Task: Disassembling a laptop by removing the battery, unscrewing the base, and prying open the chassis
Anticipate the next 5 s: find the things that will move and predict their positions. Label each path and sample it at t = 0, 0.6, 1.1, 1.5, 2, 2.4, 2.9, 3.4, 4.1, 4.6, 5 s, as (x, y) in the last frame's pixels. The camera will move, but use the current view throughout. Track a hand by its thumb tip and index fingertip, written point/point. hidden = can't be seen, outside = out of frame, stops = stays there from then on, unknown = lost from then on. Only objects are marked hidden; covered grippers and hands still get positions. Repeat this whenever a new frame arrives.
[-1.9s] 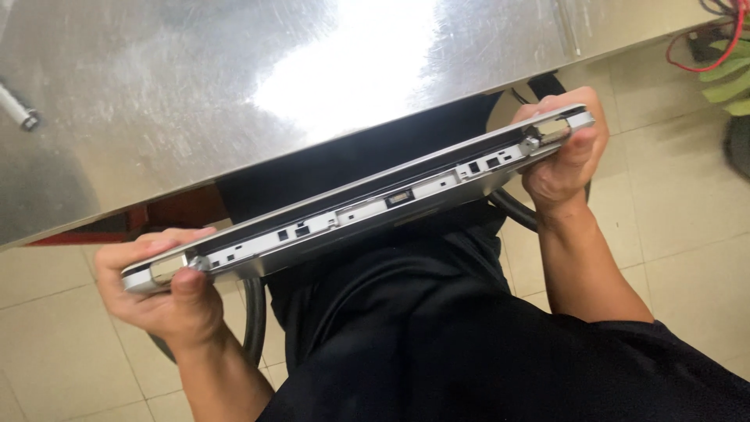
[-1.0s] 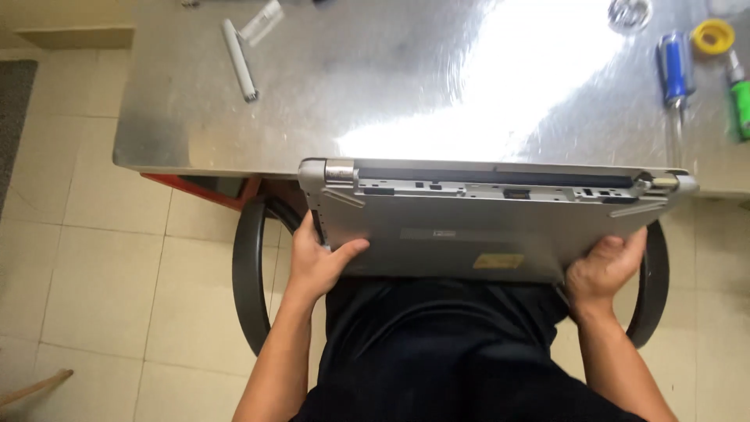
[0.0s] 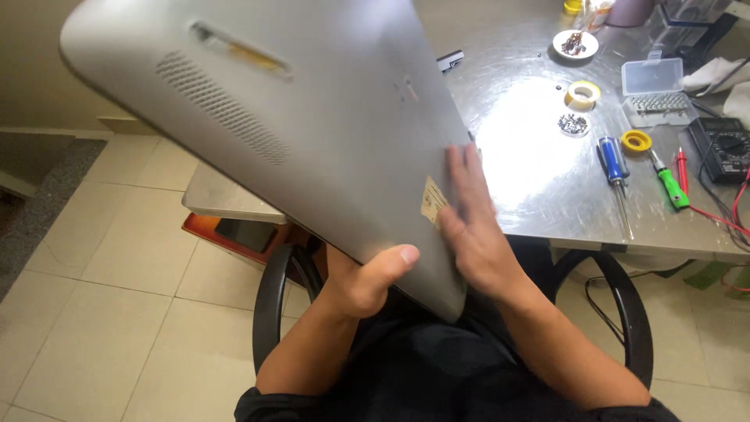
silver HP laptop: (316, 129) (518, 172) (475, 183) (454, 182) (443, 165) (436, 167) (433, 170) (428, 167) (437, 160) stops
left hand: (419, 251)/(418, 215) (486, 259)/(564, 247) (480, 259)/(539, 234) (468, 233)/(522, 229) (431, 221)/(493, 221) (401, 221)/(395, 189) (356, 234)/(323, 210) (351, 229)/(326, 207) (347, 171)/(347, 142) (349, 160)/(350, 133) (335, 155)/(343, 143)
right hand: (441, 210)/(453, 144) (475, 206)/(458, 158) (489, 211)/(466, 185) (512, 215)/(495, 190) (547, 250)/(543, 266) (502, 231)/(506, 241) (428, 221)/(424, 212) (428, 210)/(422, 213) (424, 203)/(425, 218) (441, 221)/(427, 199) (437, 224)/(422, 196)

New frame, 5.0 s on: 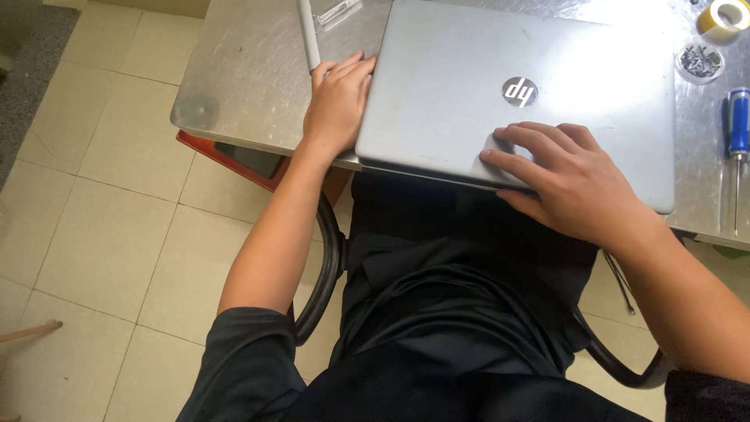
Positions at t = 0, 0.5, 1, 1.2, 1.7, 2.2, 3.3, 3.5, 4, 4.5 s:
silver HP laptop: (519, 100) (526, 97) (523, 108) (527, 117) (491, 16) (738, 147) (519, 116) (525, 111) (542, 90) (542, 90)
left hand: (369, 77)/(380, 59) (365, 113)/(361, 77) (378, 174)/(379, 131) (384, 166)/(374, 149) (409, 4)/outside outside (630, 251)/(658, 229) (639, 245)/(673, 221) outside outside
right hand: (499, 194)/(486, 156) (596, 197)/(628, 140) (568, 218)/(619, 147) (587, 209)/(630, 156) (534, 210)/(583, 155) (585, 186)/(569, 145) outside (741, 53)/outside (641, 61)/(654, 11) (725, 65)/outside

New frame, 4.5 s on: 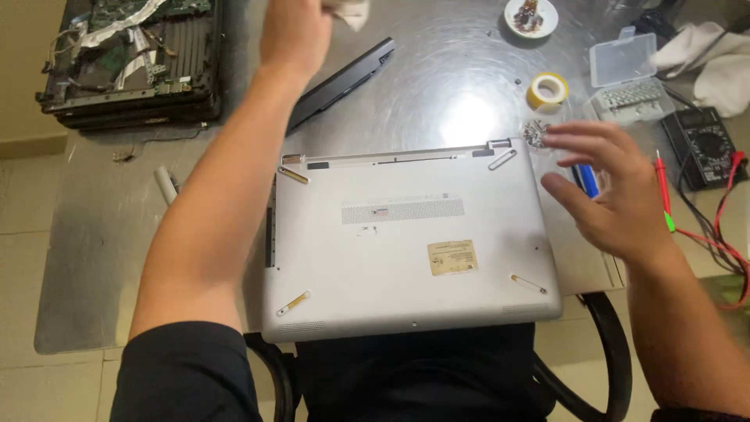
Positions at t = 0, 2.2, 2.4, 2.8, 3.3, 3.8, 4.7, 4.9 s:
silver HP laptop: (404, 240) (404, 240) (404, 240) (404, 240) (394, 239) (378, 247) (396, 263) (401, 259)
long black laptop battery: (340, 87) (286, 45) (254, 45) (246, 77) (236, 118) stops
left hand: (319, 17)/(318, 8) (280, 74)/(293, 68) (256, 68)/(258, 65) (267, 77)/(275, 73) (312, 319)/(261, 248) (319, 323)/(257, 243) (318, 324)/(267, 256) (318, 324)/(269, 255)

